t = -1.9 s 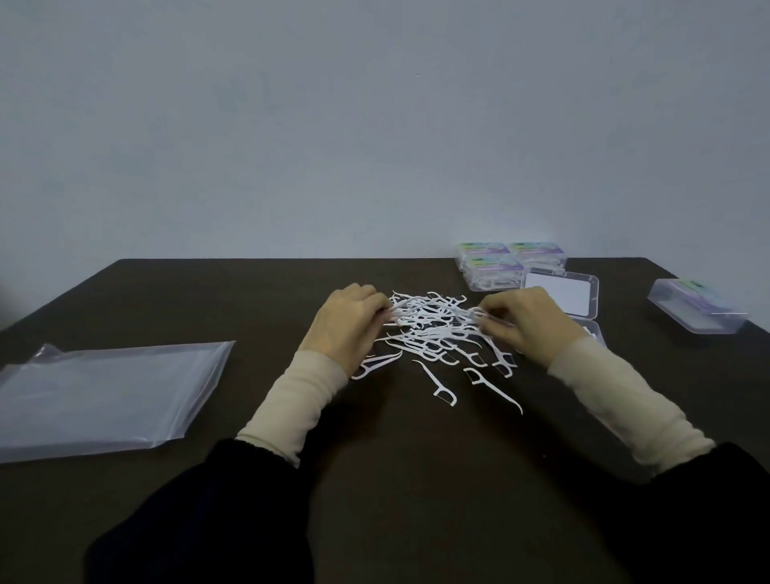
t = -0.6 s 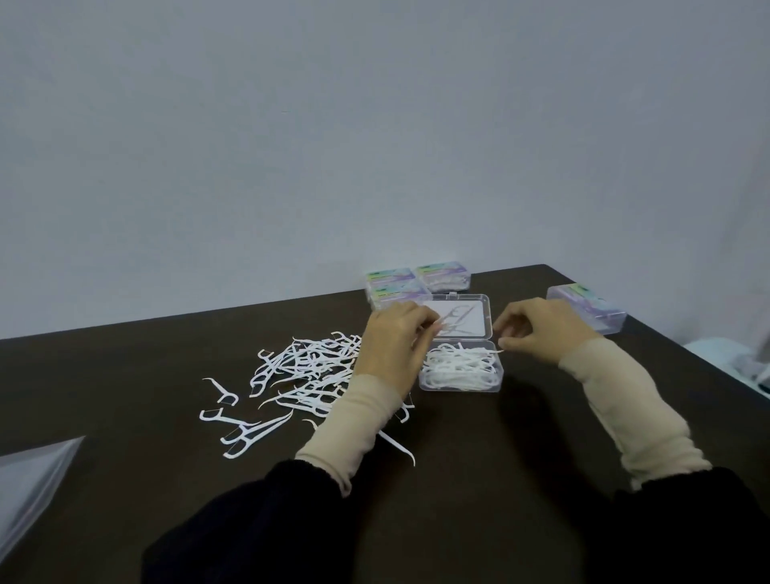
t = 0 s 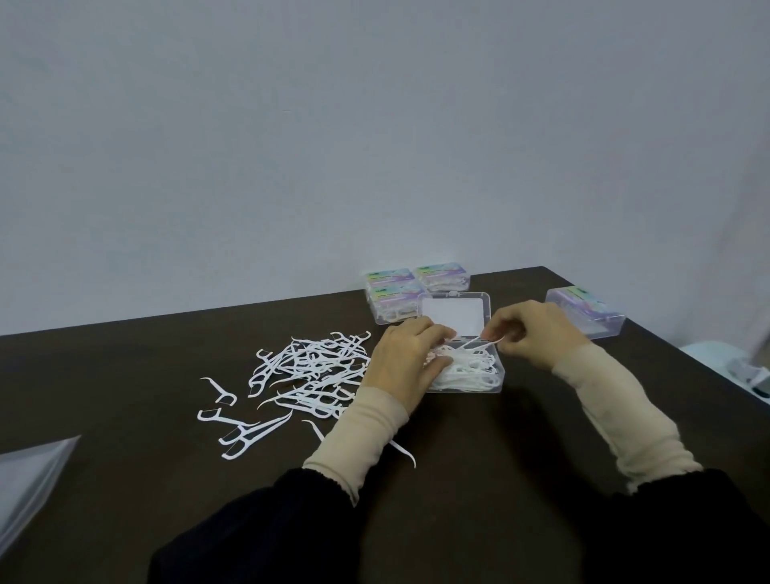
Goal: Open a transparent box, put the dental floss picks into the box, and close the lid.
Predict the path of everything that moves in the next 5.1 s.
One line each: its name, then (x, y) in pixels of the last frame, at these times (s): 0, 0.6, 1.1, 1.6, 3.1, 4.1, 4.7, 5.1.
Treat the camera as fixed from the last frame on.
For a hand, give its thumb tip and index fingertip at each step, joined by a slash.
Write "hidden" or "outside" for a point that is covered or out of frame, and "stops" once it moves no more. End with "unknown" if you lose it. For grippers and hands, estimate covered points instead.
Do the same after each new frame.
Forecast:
left hand: (446, 360)/(451, 340) (450, 346)/(450, 330) (432, 351)/(424, 344) (446, 355)/(423, 330) (436, 353)/(438, 336) (439, 355)/(442, 347) (413, 342)/(432, 324) (414, 343)/(441, 344)
right hand: (496, 343)/(483, 337) (480, 344)/(472, 334) (485, 341)/(482, 340) (455, 340)/(447, 331) (475, 347)/(476, 340) (454, 355)/(452, 350) (457, 351)/(448, 341) (464, 356)/(459, 349)

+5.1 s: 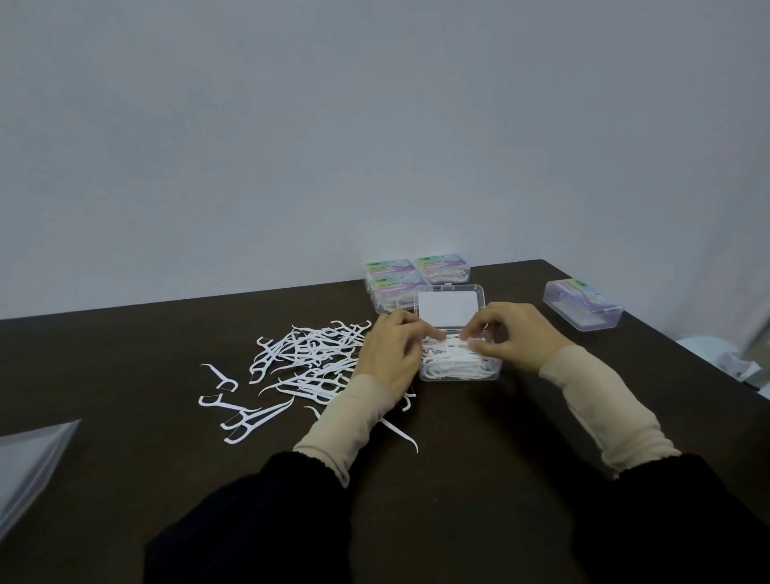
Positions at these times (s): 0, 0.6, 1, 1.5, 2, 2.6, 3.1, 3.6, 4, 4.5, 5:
bunch of white floss picks: hidden hidden hidden hidden hidden hidden (382, 423) (349, 391) (330, 378) (322, 372) (335, 354)
bunch of white floss picks: hidden hidden hidden hidden hidden hidden (261, 419) (281, 404) (264, 402) (274, 403) (275, 400)
left hand: (415, 332)/(443, 333) (411, 328)/(430, 318) (421, 346)/(427, 329) (422, 346)/(428, 328) (413, 344)/(429, 331) (352, 348)/(371, 344) (278, 419)/(269, 378) (282, 403)/(276, 402) (256, 372)/(258, 369) (268, 408)/(267, 389) (265, 402)/(265, 403)
right hand: (465, 346)/(460, 338) (465, 338)/(458, 334) (420, 337)/(419, 332) (425, 337)/(426, 334) (451, 323)/(437, 327) (407, 357)/(400, 354) (380, 413)/(377, 410) (316, 402)/(338, 345) (314, 383)/(324, 367) (326, 365)/(324, 355) (331, 346)/(340, 353)

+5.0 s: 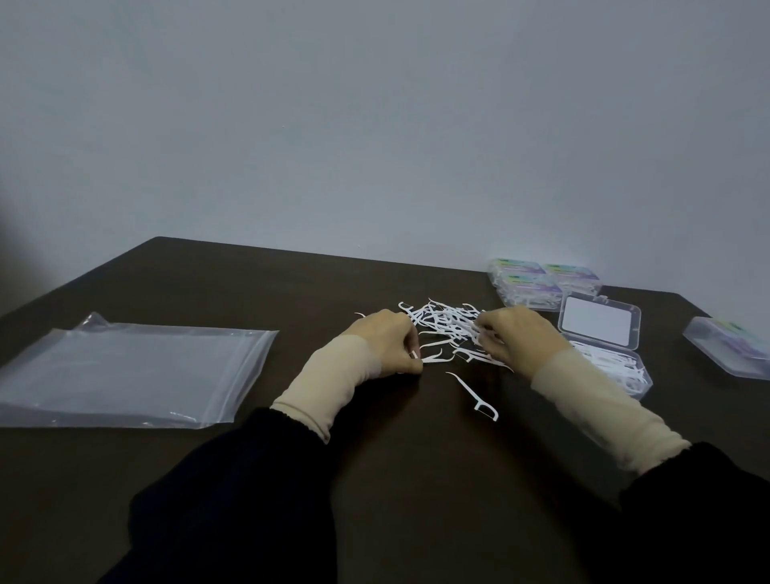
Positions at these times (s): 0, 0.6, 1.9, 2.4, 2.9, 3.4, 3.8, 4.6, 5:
bunch of white floss picks: (481, 332) (600, 300) (619, 353) (619, 362) (616, 359) (615, 354) (609, 352) (598, 349) (599, 349)
bunch of white floss picks: (425, 358) (422, 344) (599, 348) (592, 354) hidden hidden hidden hidden hidden
left hand: (417, 358)/(418, 358) (421, 340)/(416, 340) (605, 332)/(598, 331) (553, 302)/(567, 288) (592, 322)/(568, 295) (558, 349)/(568, 298) (562, 340)/(569, 305) (548, 334)/(563, 310) (547, 334)/(567, 312)
right hand: (478, 324)/(484, 333) (594, 299)/(599, 285) (636, 356)/(629, 342) (634, 353)/(632, 337) (637, 366)/(640, 354) (629, 348)/(635, 340) (637, 349)/(642, 338) (621, 347)/(611, 338) (622, 354)/(620, 348)

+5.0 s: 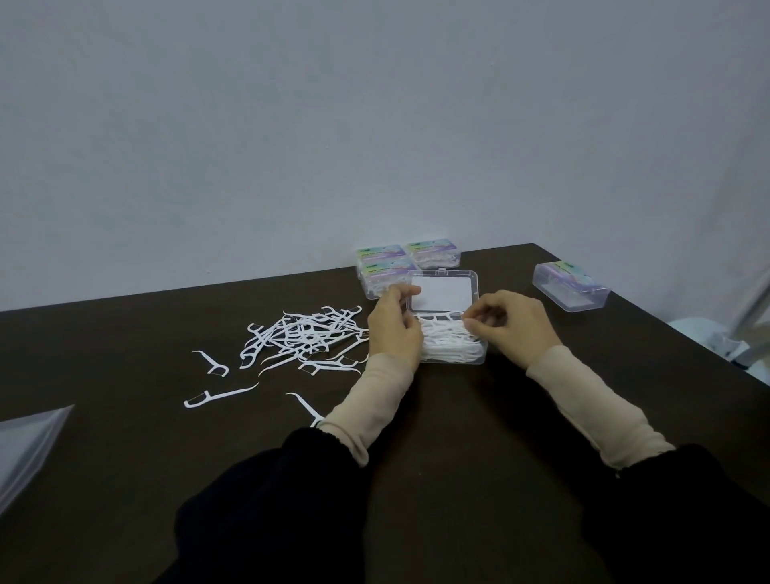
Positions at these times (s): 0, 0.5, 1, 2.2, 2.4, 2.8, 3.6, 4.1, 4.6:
clear plastic floss box with labeled lid: (446, 321) (446, 321) (448, 323) (455, 329) (459, 327) (456, 316) (451, 271) (445, 268) (446, 266)
left hand: (397, 320)/(413, 292) (414, 321)/(419, 293) (416, 314)/(414, 287) (441, 329)/(444, 303) (442, 326)/(448, 309) (417, 309)/(430, 290) (377, 288)/(395, 264) (381, 291)/(399, 269) (386, 294)/(405, 277)
right hand: (464, 321)/(463, 317) (456, 327)/(463, 325) (483, 312)/(479, 304) (480, 318)/(475, 304) (480, 311)/(473, 296) (448, 319)/(445, 293) (442, 293)/(446, 259) (454, 284)/(464, 252) (500, 294)/(539, 266)

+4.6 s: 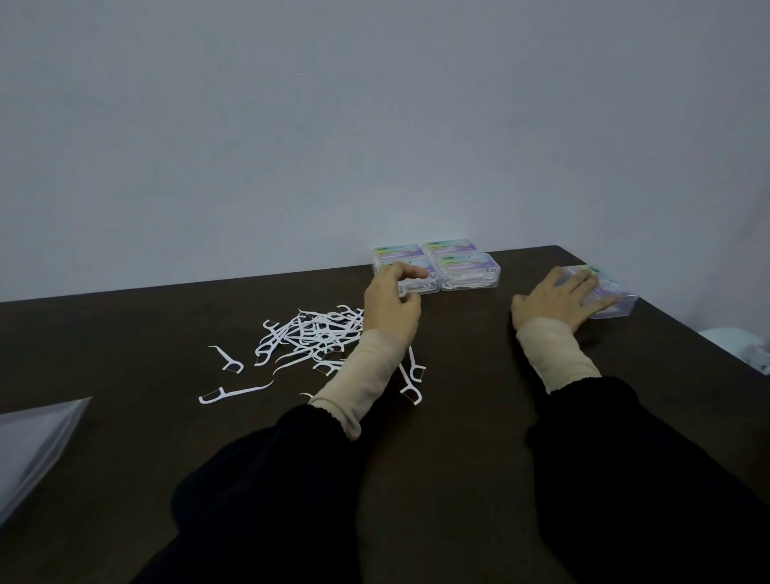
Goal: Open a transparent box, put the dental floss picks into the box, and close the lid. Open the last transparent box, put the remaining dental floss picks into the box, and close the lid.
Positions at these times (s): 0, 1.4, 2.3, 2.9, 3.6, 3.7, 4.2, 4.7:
clear plastic floss box with labeled lid: (598, 291) (464, 276) (431, 280) (439, 291) (462, 317) stops
left hand: (403, 295)/(424, 278) (443, 287)/(441, 276) (384, 263)/(380, 260) (398, 269)/(394, 270) (405, 315)/(421, 297) (391, 316)/(406, 297) (289, 338)/(296, 320) (255, 383)/(266, 344)
right hand: (521, 298)/(564, 270) (441, 298)/(471, 249) (434, 289)/(456, 243) (464, 278)/(456, 267) (486, 293)/(492, 287) (475, 303)/(477, 297) (391, 358)/(394, 339) (375, 357)/(360, 354)

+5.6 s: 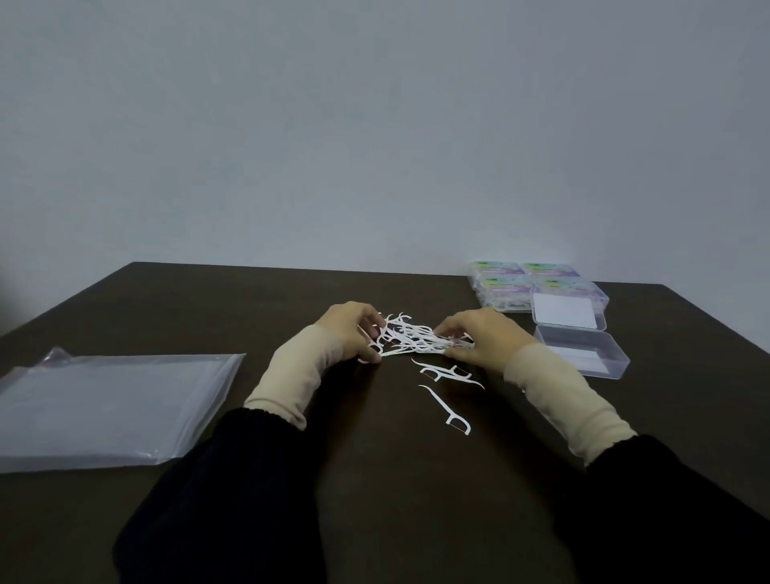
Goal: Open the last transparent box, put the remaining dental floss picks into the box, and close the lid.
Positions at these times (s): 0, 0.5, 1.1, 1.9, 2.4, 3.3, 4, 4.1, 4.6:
bunch of white floss picks: (455, 341) (455, 333) (466, 329) (573, 315) (568, 351) (591, 361) stops
bunch of white floss picks: (384, 332) (401, 325) (415, 329) (442, 309) (523, 290) (591, 277) (564, 336) (567, 338) (584, 348)
left hand: (376, 363)/(382, 331) (411, 332)/(408, 318) (416, 338)/(416, 324) (397, 334)/(404, 330) (506, 304)/(503, 306) (593, 297)/(582, 291) (549, 313)/(543, 308) (556, 316)/(546, 311) (581, 331)/(578, 311)
right hand: (442, 347)/(432, 331) (445, 324)/(440, 317) (464, 320)/(461, 316) (579, 319)/(572, 308) (567, 345)/(561, 332) (598, 310)/(590, 300) (591, 344)/(585, 338) (589, 344)/(583, 339) (617, 335)/(613, 320)

